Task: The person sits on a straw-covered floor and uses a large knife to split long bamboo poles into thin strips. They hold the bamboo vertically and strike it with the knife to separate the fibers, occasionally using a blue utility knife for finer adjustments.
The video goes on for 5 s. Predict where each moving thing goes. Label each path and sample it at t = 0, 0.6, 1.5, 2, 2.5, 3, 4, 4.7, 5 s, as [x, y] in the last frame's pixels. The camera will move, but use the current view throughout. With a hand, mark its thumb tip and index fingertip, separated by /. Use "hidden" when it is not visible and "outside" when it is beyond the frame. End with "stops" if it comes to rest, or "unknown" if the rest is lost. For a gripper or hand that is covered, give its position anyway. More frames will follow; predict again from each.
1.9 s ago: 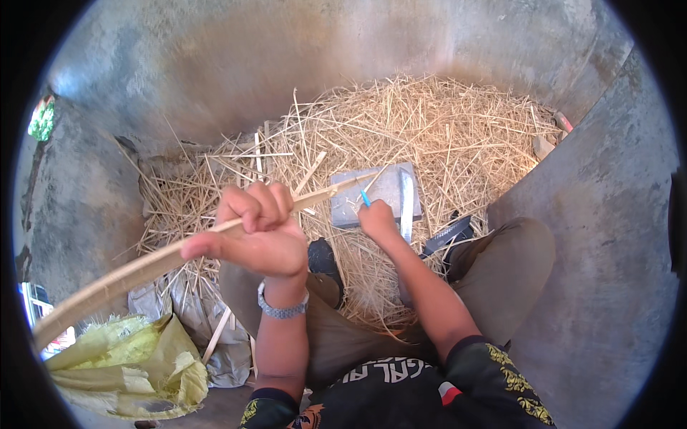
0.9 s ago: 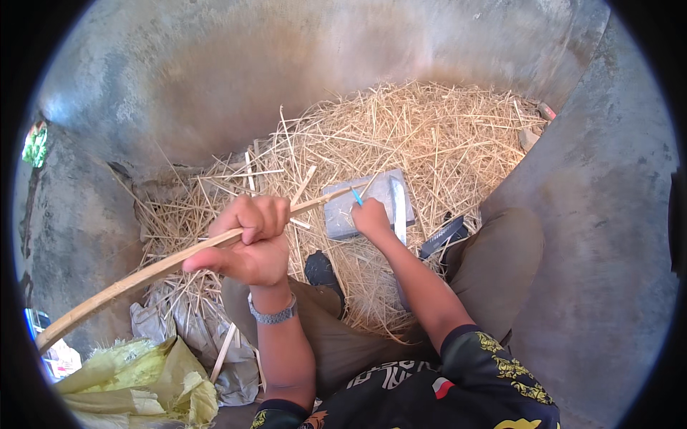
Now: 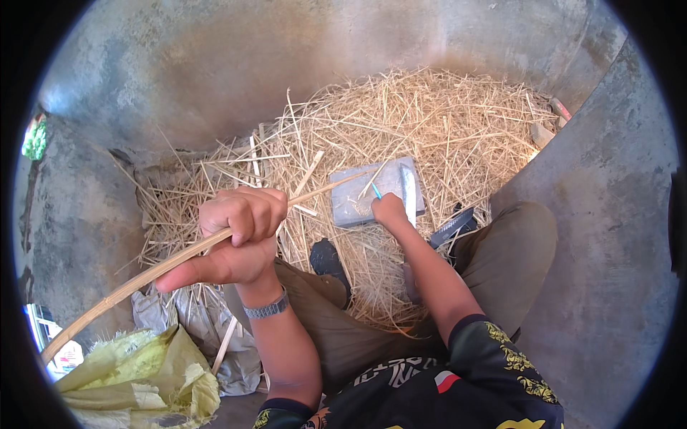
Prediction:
long bamboo strip: [217, 238] [201, 221] [194, 201] [189, 226] [243, 184] [129, 247] [159, 99] [155, 155] [145, 185]
blue utility knife: [378, 194] [369, 203] [367, 253] stops
machete with wooden handle: [410, 209] [410, 209] [412, 213] [406, 208] [393, 197] [420, 178] [366, 144] [347, 193] [356, 187]
left hand: [157, 293]/[229, 236] [131, 254]/[188, 226] [245, 147]/[232, 184] [141, 258]/[208, 224] [179, 196]/[264, 199] [59, 308]/[152, 262] [95, 98]/[169, 110] [97, 177]/[179, 170] [89, 208]/[172, 192]
right hand: [376, 201]/[381, 207] [369, 214]/[377, 208] [400, 266]/[420, 262] [394, 238]/[400, 247] [391, 248]/[399, 257] [393, 250]/[404, 268] [361, 246]/[376, 260] [347, 258]/[354, 272] [363, 255]/[373, 268]

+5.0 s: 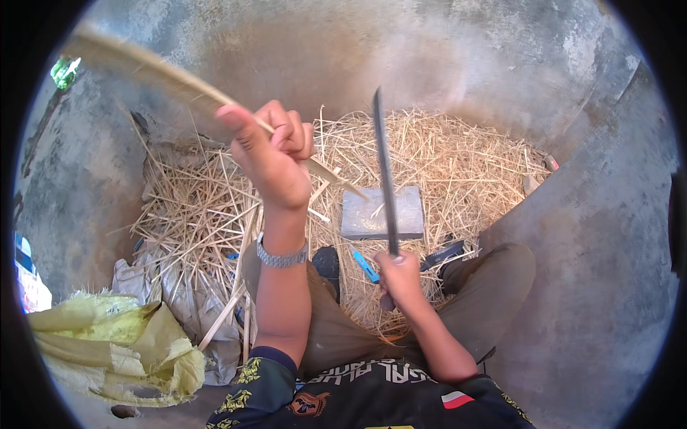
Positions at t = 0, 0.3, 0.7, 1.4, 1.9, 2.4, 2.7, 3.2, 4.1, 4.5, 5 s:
long bamboo strip: [266, 130] [289, 123] [271, 130] [276, 119] [276, 123] [263, 120] [271, 110] [278, 109] [264, 99] [256, 106] [241, 110]
machete with wooden handle: [388, 193] [460, 194] [441, 176] [508, 226] [524, 209] [525, 198] [420, 209] [394, 217] [379, 218] [465, 150] [367, 205]
left hand: [208, 122]/[273, 147] [229, 114]/[290, 140] [221, 126]/[279, 142] [234, 113]/[293, 141] [232, 115]/[290, 140] [223, 111]/[281, 140] [246, 110]/[303, 141] [256, 101]/[307, 145] [246, 102]/[300, 123] [244, 106]/[290, 133] [221, 114]/[270, 128]
right hand: [377, 254]/[383, 266] [389, 255]/[395, 266] [407, 240]/[412, 251] [412, 251]/[413, 266] [429, 238]/[433, 257] [442, 234]/[448, 250] [410, 267]/[413, 275] [393, 275]/[397, 286] [379, 277]/[391, 286] [392, 216]/[397, 234] [370, 254]/[383, 259]

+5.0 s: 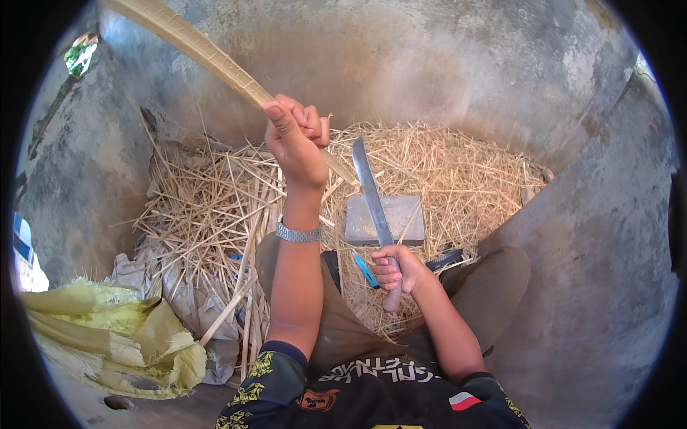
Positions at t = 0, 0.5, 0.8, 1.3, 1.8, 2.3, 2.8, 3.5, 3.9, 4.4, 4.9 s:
long bamboo strip: [277, 108] [293, 114] [268, 122] [318, 125] [319, 123] [310, 124] [305, 121] [320, 125] [299, 127] [313, 125] [295, 129]
machete with wooden handle: [376, 209] [377, 204] [396, 238] [383, 220] [378, 214] [423, 203] [530, 193] [452, 226] [456, 184] [434, 201] [421, 207]
left hand: [261, 109]/[299, 128] [279, 111]/[311, 134] [226, 114]/[278, 134] [261, 118]/[316, 143] [268, 114]/[319, 140] [262, 119]/[312, 141] [261, 110]/[314, 136] [269, 116]/[320, 145] [254, 117]/[308, 144] [271, 119]/[321, 148] [253, 121]/[305, 146]
right hand: [377, 255]/[389, 261] [382, 247]/[387, 258] [390, 265]/[393, 272] [378, 270]/[386, 280] [384, 269]/[388, 277] [388, 256]/[393, 268] [434, 229]/[442, 248] [404, 264]/[408, 274] [424, 248]/[429, 260] [414, 256]/[418, 263] [406, 259]/[412, 266]

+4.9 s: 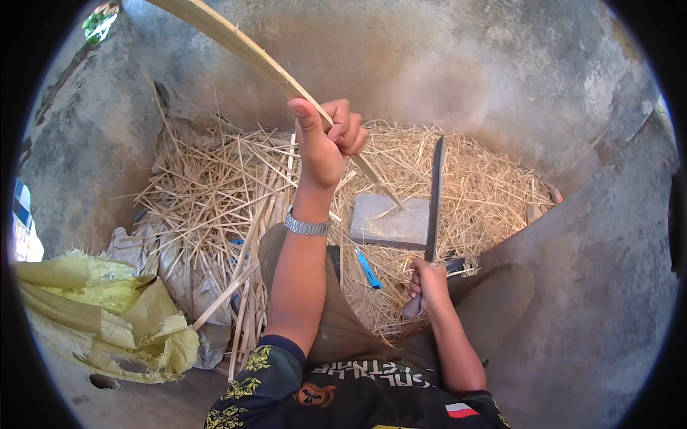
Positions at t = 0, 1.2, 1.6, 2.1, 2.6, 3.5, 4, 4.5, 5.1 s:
long bamboo strip: [322, 118] [391, 149] [397, 149] [373, 118] [344, 117] [306, 116] [330, 121] [321, 118] [326, 117]
machete with wooden handle: [434, 212] [455, 204] [452, 203] [452, 201] [403, 210] [458, 201] [416, 204] [404, 208] [422, 198]
left hand: [280, 105]/[329, 137] [451, 213]/[451, 186] [460, 187]/[446, 184] [411, 100]/[415, 127] [289, 103]/[346, 130] [266, 105]/[311, 126] [288, 106]/[337, 131] [274, 107]/[330, 132] [280, 104]/[333, 130]
right hand: [412, 262]/[417, 271] [399, 313]/[420, 315] [398, 312]/[419, 314] [400, 297]/[415, 303] [388, 265]/[392, 275] [413, 260]/[418, 270] [398, 261]/[399, 271] [403, 268]/[403, 277] [404, 259]/[406, 270]

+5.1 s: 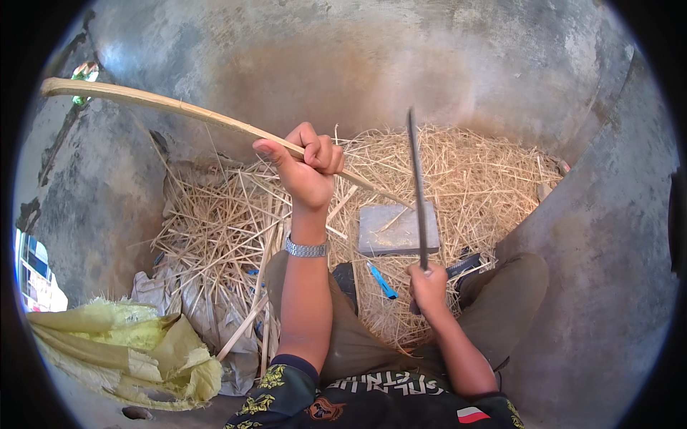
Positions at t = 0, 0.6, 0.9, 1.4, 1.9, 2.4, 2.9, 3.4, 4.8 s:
long bamboo strip: [292, 148] [279, 148] [287, 146] [312, 146] [260, 217] [247, 248] [287, 262] [230, 261] [299, 130]
machete with wooden handle: [420, 204] [459, 191] [413, 217] [411, 216] [429, 201] [436, 193] [421, 202] [446, 226] [379, 233]
left hand: [245, 147]/[304, 158] [236, 147]/[292, 158] [248, 142]/[299, 156] [264, 141]/[321, 158] [156, 255]/[246, 232] [132, 309]/[217, 277] [161, 365]/[250, 307] [112, 350]/[190, 314] [278, 127]/[310, 148]
right hand: [411, 268]/[414, 278] [424, 257]/[427, 265] [407, 275]/[412, 284] [412, 272]/[413, 284] [421, 249]/[422, 259] [425, 245]/[426, 251] [420, 251]/[422, 257] [421, 254]/[426, 259] [389, 285]/[397, 296]

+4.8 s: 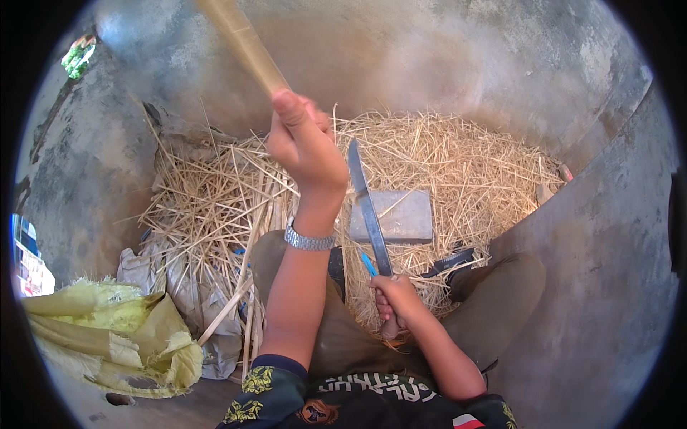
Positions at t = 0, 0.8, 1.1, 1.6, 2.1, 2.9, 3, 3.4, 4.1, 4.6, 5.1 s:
long bamboo strip: [290, 102] [240, 125] [244, 131] [309, 94] [282, 102] [306, 87] [306, 88] [334, 83] [330, 93] [329, 94] [322, 89]
machete with wooden handle: [370, 220] [452, 184] [376, 215] [385, 204] [518, 221] [398, 202] [420, 180] [405, 210] [430, 229] [404, 210] [404, 185]
left hand: [265, 96]/[301, 123] [214, 114]/[252, 137] [220, 125]/[263, 140] [270, 91]/[313, 116] [257, 96]/[300, 116] [290, 85]/[328, 107] [291, 84]/[328, 106] [325, 79]/[353, 104] [319, 88]/[345, 113] [319, 88]/[346, 112] [315, 79]/[340, 107]
right hand: [378, 276]/[385, 288] [396, 258]/[399, 269] [371, 279]/[376, 287] [388, 265]/[394, 277] [412, 252]/[415, 266] [411, 258]/[417, 270] [423, 246]/[427, 260] [408, 254]/[415, 266] [413, 245]/[417, 253] [399, 257]/[404, 268] [400, 246]/[404, 257]

